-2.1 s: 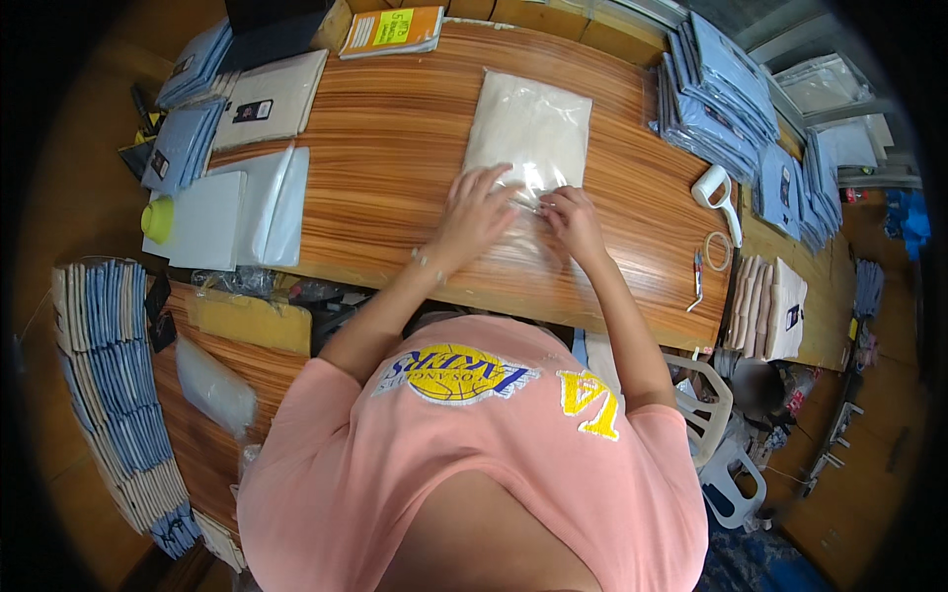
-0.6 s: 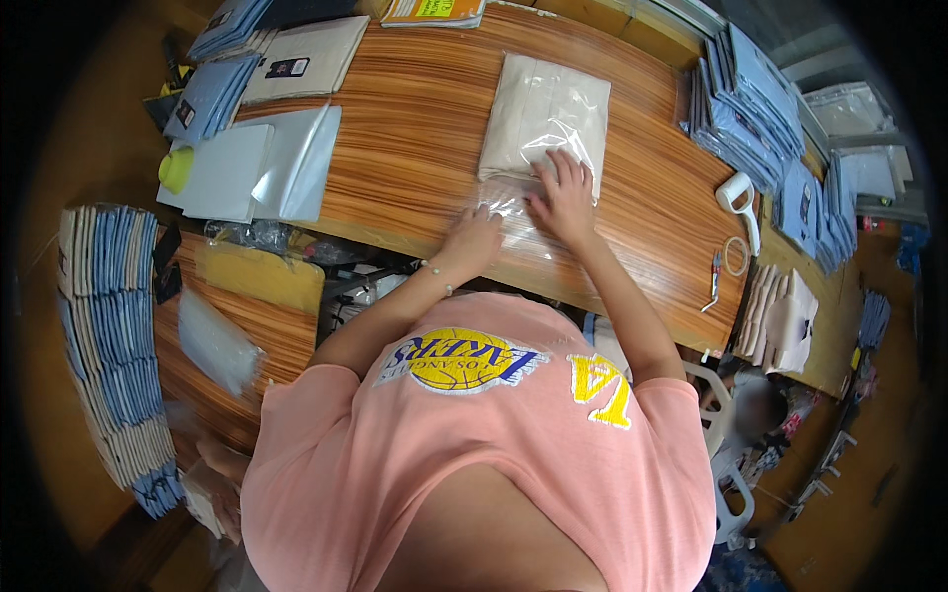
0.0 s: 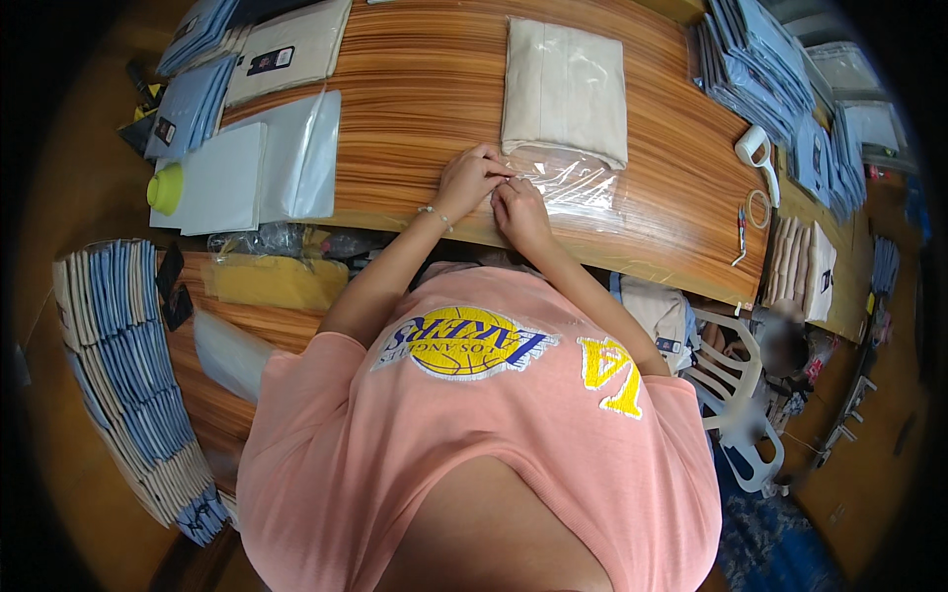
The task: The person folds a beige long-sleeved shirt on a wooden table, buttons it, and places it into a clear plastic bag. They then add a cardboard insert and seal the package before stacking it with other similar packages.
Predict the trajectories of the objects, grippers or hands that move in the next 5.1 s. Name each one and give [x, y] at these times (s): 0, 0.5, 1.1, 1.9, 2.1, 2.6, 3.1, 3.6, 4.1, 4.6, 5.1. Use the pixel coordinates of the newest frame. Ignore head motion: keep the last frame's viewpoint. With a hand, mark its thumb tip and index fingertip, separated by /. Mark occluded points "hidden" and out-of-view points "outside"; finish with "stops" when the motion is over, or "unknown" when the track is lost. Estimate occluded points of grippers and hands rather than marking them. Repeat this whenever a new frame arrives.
beige shirt in clear plastic bag: [564, 95] [562, 98] [561, 95] [561, 88] [564, 88] [563, 89] [561, 90] [574, 62] [560, 93] [562, 96] [559, 101]
left hand: [504, 178]/[511, 171] [479, 170]/[485, 163] [484, 155]/[495, 146] [496, 94]/[492, 102] [501, 91]/[495, 98] [504, 92]/[492, 90] [495, 102]/[499, 80] [509, 95]/[527, 71] [533, 9]/outside [563, 52]/[559, 36] [564, 53]/[559, 37]
right hand: [496, 201]/[499, 198] [614, 355]/[619, 349] [609, 190]/[605, 179] [617, 129]/[603, 137] [621, 126]/[607, 134] [614, 123]/[613, 133] [614, 128]/[619, 119] [606, 129]/[602, 106] [624, 38]/[630, 28] [569, 56]/[579, 42] [565, 57]/[574, 45]

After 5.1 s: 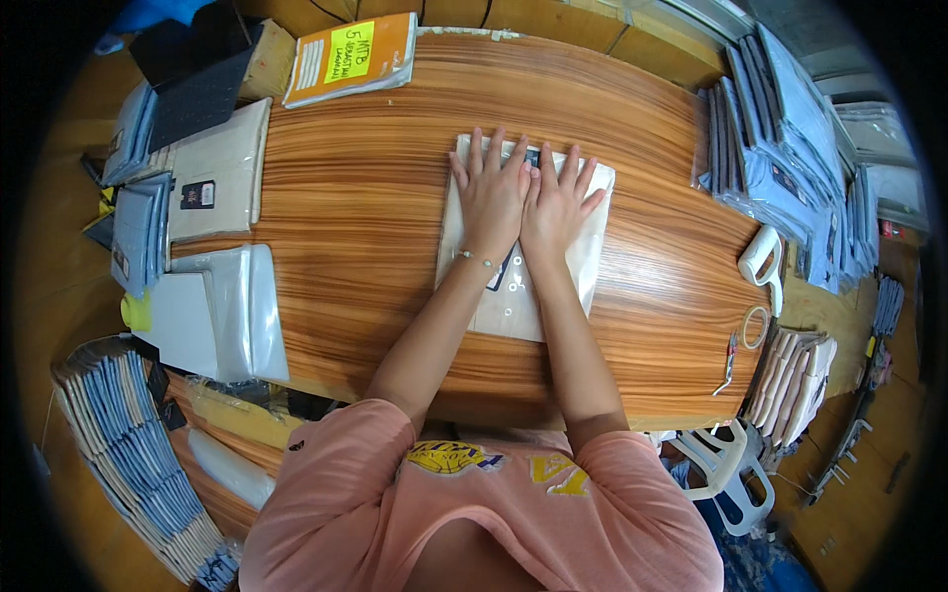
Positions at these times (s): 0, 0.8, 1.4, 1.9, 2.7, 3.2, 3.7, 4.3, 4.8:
beige shirt in clear plastic bag: [523, 237] [505, 231] [509, 376] [499, 404] [552, 344] [516, 288] [522, 288] [530, 300] [528, 303]
tied bundle of blue packaged shirts: hidden hidden hidden hidden [444, 313] [444, 313] [444, 255] [450, 262] [447, 278]
left hand: [531, 167]/[525, 139] [483, 160]/[465, 122] [443, 370]/[442, 340] [405, 389]/[397, 368] [400, 350]/[381, 344] unknown
right hand: [533, 170]/[547, 146] [550, 170]/[574, 138] [628, 337]/[626, 311] [544, 418]/[541, 391] [558, 340]/[560, 324] [511, 271]/[515, 253] [535, 283]/[543, 266] [548, 300]/[557, 285] [545, 302]/[554, 288]

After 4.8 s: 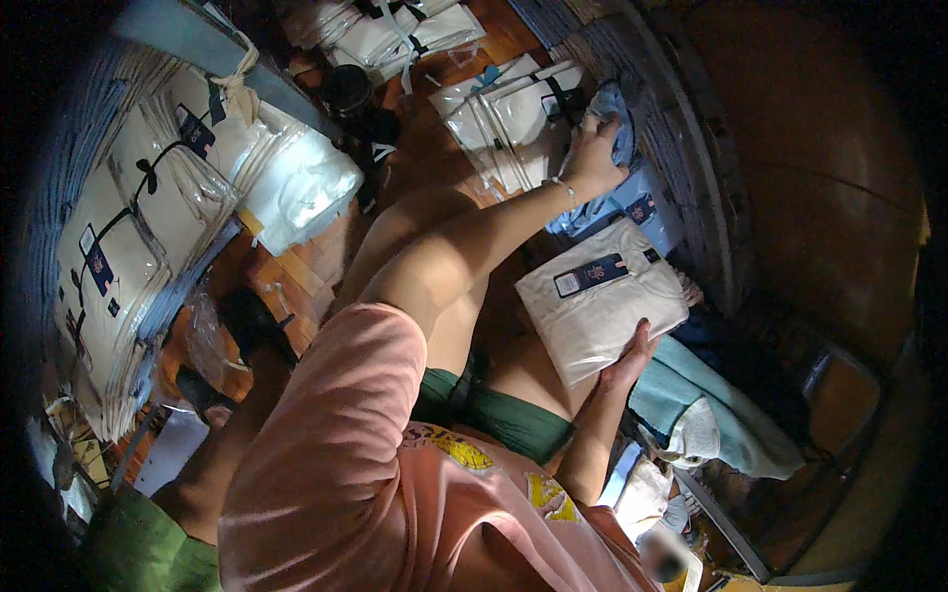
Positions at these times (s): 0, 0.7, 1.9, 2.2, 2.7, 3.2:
beige shirt in clear plastic bag: [601, 299] [626, 306] [678, 373] [668, 397] [543, 351] [539, 349]
tied bundle of blue packaged shirts: [607, 136] [597, 173] stops
tied bundle of beige packaged shirts: [518, 126] [499, 113] [599, 194] [475, 373] [456, 310] [455, 310]
left hand: [621, 168]/[613, 113] [583, 102]/[580, 89] [559, 110]/[589, 105] [471, 328]/[511, 316] [450, 397]/[462, 391] [451, 393]/[460, 388]
right hand: [647, 322]/[657, 312] [667, 342]/[689, 332] [720, 430]/[731, 411] [717, 447]/[722, 425] [568, 384]/[578, 365] [510, 406]/[476, 389]

